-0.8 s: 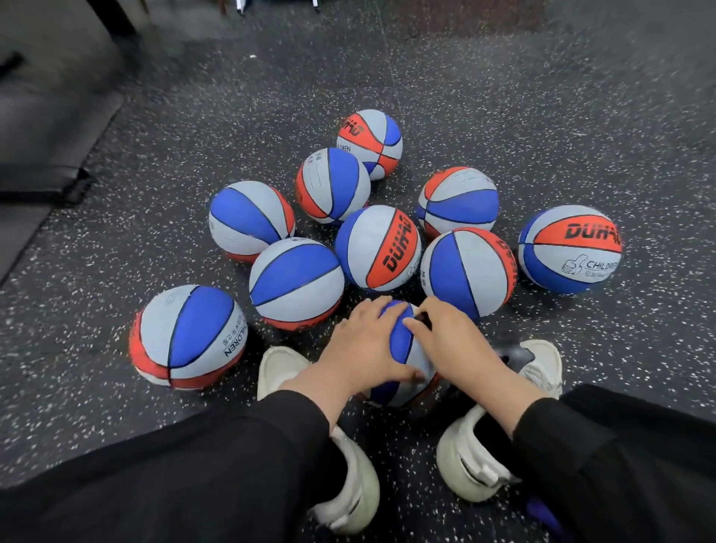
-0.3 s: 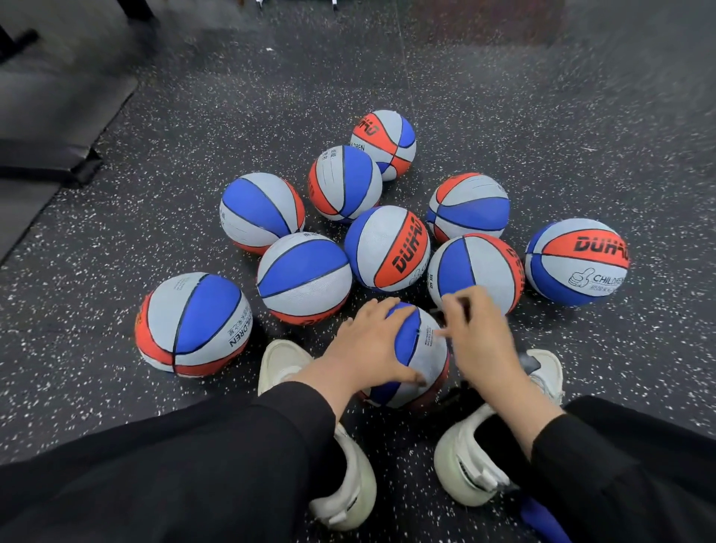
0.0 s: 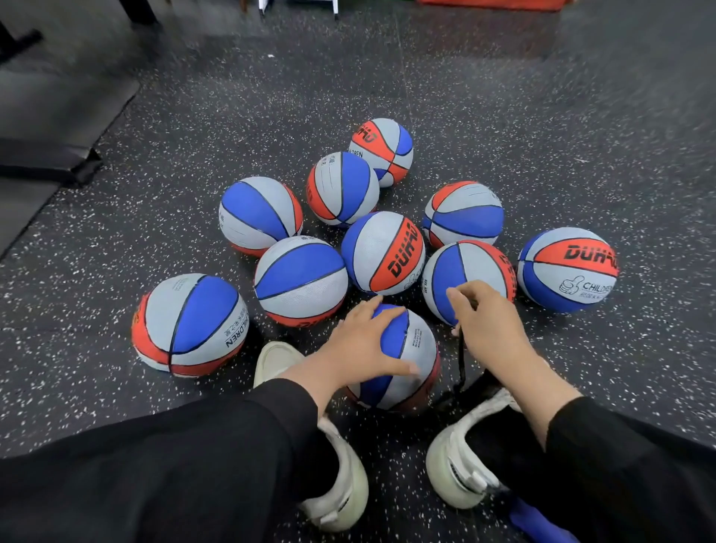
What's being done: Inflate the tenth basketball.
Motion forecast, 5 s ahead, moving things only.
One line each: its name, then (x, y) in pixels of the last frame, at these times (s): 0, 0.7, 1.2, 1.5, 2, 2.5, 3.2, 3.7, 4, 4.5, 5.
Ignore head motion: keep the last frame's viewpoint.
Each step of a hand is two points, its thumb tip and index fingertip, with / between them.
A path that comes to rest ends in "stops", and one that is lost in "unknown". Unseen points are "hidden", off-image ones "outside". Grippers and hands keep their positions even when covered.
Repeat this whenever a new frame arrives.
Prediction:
red, blue and grey basketball: (392, 357) (371, 332) (371, 331) (375, 335) stops
black hand pump with hose: (479, 390) (470, 389) (494, 380) (497, 386) (497, 387) (482, 378) (497, 300) (490, 245) (475, 268) (575, 236) (641, 319)
left hand: (417, 371)/(401, 302) (383, 318)/(347, 283) (392, 331)/(381, 298) (461, 319)/(451, 295) (479, 320)/(469, 330) (473, 325)/(473, 325) (479, 322)/(476, 280) (493, 260)/(484, 241) (505, 235)/(502, 224) (573, 217)/(549, 175) (526, 279)/(515, 251)
right hand: (451, 289)/(450, 301) (423, 297)/(427, 306) (455, 290)/(468, 302) (475, 287)/(497, 320) (478, 299)/(491, 326) (477, 374)/(474, 353) (499, 274)/(506, 304) (555, 185)/(529, 218) (502, 209)/(482, 218) (575, 184)/(565, 186) (626, 279)/(631, 290)

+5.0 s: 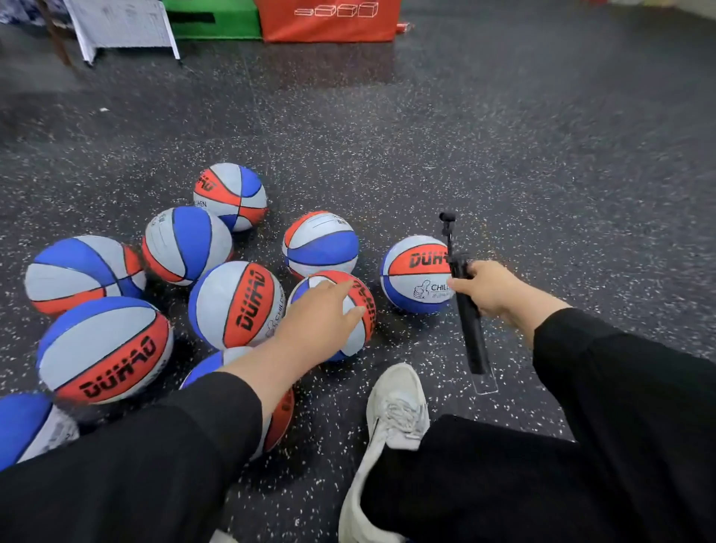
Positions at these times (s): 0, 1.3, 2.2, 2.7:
black hand pump with hose: (469, 313) (445, 340) (432, 349) (427, 355)
left hand: (360, 306)/(351, 279) (383, 334)/(378, 310) (373, 339)/(372, 315) (372, 340)/(371, 316)
right hand: (449, 281)/(456, 289) (440, 353)/(451, 346) (439, 361)/(441, 350) (433, 369)/(440, 358)

